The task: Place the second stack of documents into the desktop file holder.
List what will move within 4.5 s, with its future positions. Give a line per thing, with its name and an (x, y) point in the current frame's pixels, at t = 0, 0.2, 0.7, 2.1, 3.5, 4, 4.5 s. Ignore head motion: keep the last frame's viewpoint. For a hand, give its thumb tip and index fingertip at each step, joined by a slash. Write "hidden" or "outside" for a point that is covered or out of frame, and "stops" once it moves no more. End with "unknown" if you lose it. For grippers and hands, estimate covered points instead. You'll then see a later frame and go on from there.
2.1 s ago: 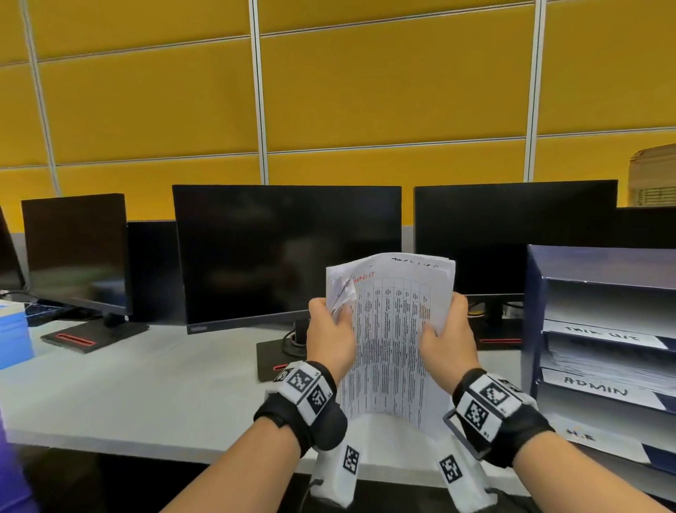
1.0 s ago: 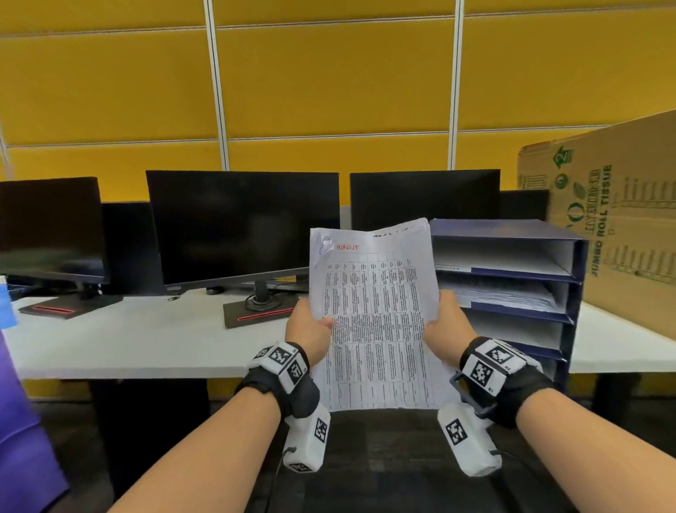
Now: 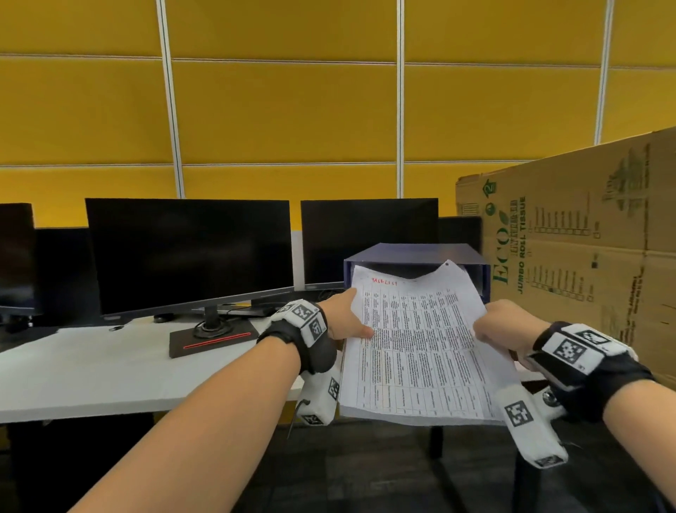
stack of printed documents with red heading: (420, 341) (421, 327) (416, 303) (413, 279) (412, 281) (412, 281) (407, 282)
left hand: (375, 337)/(365, 304) (374, 317)/(357, 288) (369, 301)/(360, 301) (362, 285)/(359, 284) (361, 303)/(359, 274) (363, 301)/(357, 276) (344, 306)/(355, 291)
right hand: (481, 337)/(482, 336) (480, 323)/(484, 322) (465, 302)/(471, 309) (457, 290)/(456, 293) (463, 302)/(460, 299) (463, 302)/(460, 290) (457, 310)/(451, 293)

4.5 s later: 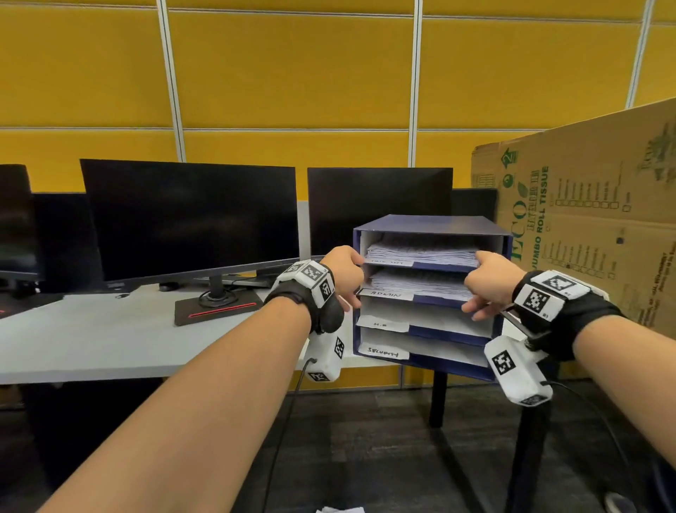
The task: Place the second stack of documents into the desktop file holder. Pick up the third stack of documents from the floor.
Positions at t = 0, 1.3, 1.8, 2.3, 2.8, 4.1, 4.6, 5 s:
loose stack of printed table sheets: (340, 510) (340, 510) (340, 510) outside outside outside outside outside
left hand: (353, 277)/(364, 262) outside outside outside outside outside outside (167, 508)/(171, 499)
right hand: (474, 284)/(468, 266) outside outside outside outside outside outside (254, 494)/(255, 488)

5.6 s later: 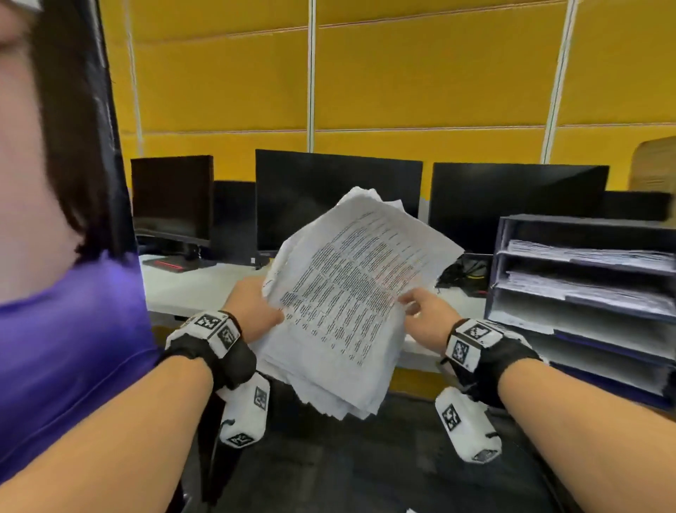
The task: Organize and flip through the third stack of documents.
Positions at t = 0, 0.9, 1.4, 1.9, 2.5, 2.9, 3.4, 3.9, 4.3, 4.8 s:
loose stack of printed table sheets: (349, 298) (389, 239) (359, 246) (345, 218) (353, 235) (337, 240) (343, 248) (350, 250) (347, 248) (347, 240)
blue multi-tier file holder: (583, 301) (571, 301) (525, 291) (488, 277) stops
left hand: (281, 314)/(284, 297) (349, 266)/(345, 252) (324, 276)/(319, 261) (317, 266)/(307, 252) (319, 248)/(303, 236) (307, 199)/(303, 204) (315, 230)/(307, 221) (324, 214)/(314, 210) (320, 213)/(306, 212) (315, 204)/(308, 202)
right hand: (409, 316)/(400, 300) (467, 256)/(473, 247) (426, 258)/(442, 240) (384, 228)/(412, 221) (383, 240)/(389, 234) (370, 250)/(372, 241) (361, 254)/(367, 243) (374, 227)/(395, 211) (370, 211)/(382, 202) (372, 202)/(377, 194)

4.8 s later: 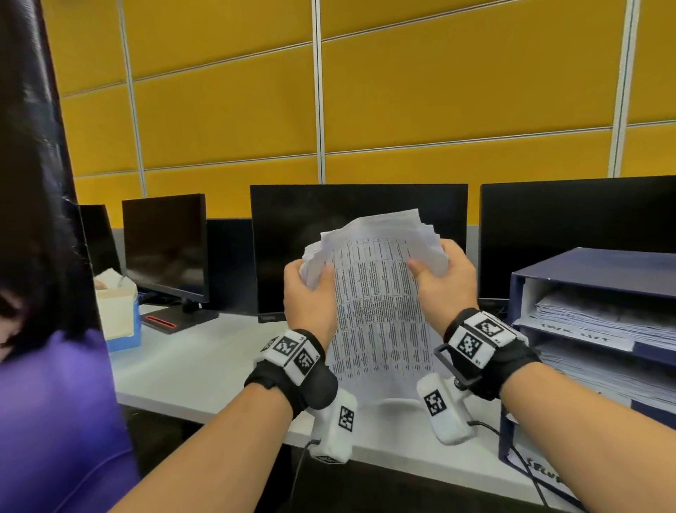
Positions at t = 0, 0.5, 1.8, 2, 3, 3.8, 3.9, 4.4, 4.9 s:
loose stack of printed table sheets: (377, 312) (384, 334) (385, 330) (376, 328) (370, 347) (365, 354) (364, 353) (365, 357) (370, 340)
left hand: (328, 264)/(317, 263) (324, 262)/(322, 272) (349, 261)/(340, 226) (349, 272)/(349, 257) (316, 341)/(311, 315) (303, 311)/(280, 284) (315, 314)/(296, 276) (304, 307)/(293, 299) (307, 295)/(287, 286)
right hand: (413, 258)/(420, 247) (441, 273)/(444, 259) (430, 312)/(422, 286) (416, 298)/(403, 277) (422, 340)/(420, 327) (432, 318)/(444, 265) (424, 318)/(425, 274) (430, 315)/(425, 281) (438, 305)/(457, 273)

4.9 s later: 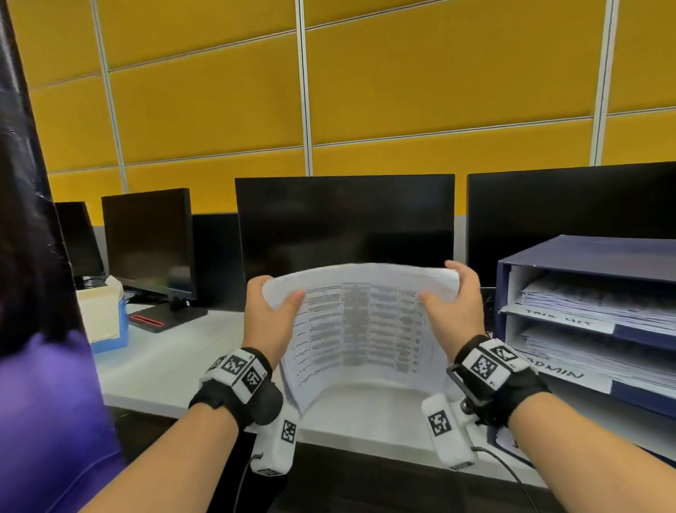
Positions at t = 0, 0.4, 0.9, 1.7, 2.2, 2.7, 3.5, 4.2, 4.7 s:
loose stack of printed table sheets: (361, 331) (357, 342) (354, 336) (354, 345) (352, 344) (345, 340) (370, 297) (371, 320) (369, 324)
left hand: (297, 289)/(276, 279) (298, 310)/(290, 300) (289, 307)/(283, 296) (288, 329)/(282, 315) (290, 336)/(287, 323) (305, 293)/(303, 283) (336, 252)/(322, 245) (324, 289)/(318, 283) (312, 271)/(313, 265)
right hand: (427, 295)/(445, 262) (418, 308)/(425, 293) (414, 310)/(418, 289) (415, 325)/(422, 307) (415, 322)/(430, 300) (376, 305)/(369, 298) (391, 292)/(390, 271) (405, 303)/(414, 278) (408, 305)/(411, 279)

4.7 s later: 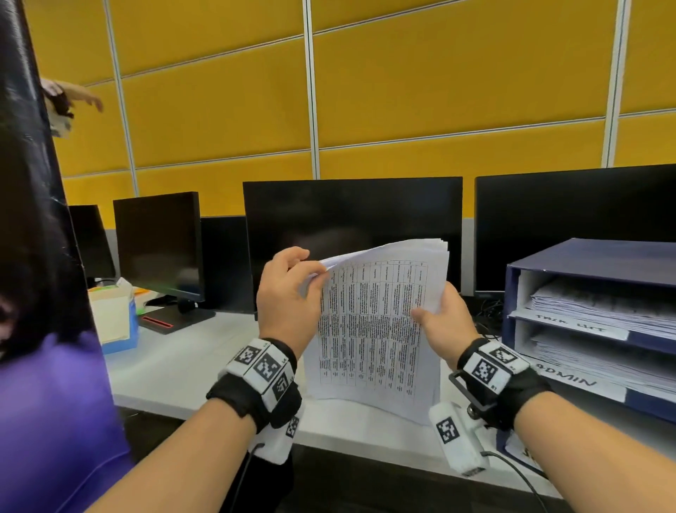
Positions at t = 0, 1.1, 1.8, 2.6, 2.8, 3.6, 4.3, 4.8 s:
loose stack of printed table sheets: (376, 328) (393, 334) (384, 334) (382, 333) (378, 334) (385, 334) stops
left hand: (318, 275)/(319, 269) (199, 285)/(199, 297) (283, 268)/(280, 273) (314, 284)/(316, 284) (314, 290)/(322, 283) (341, 288)/(329, 280) (340, 297)/(321, 268) (320, 285)/(325, 286)
right hand: (415, 309)/(418, 283) (439, 298)/(439, 280) (433, 291)/(431, 272) (429, 295)/(431, 278) (427, 295)/(429, 280) (421, 304)/(434, 278) (434, 319)/(435, 291) (431, 321)/(432, 292)

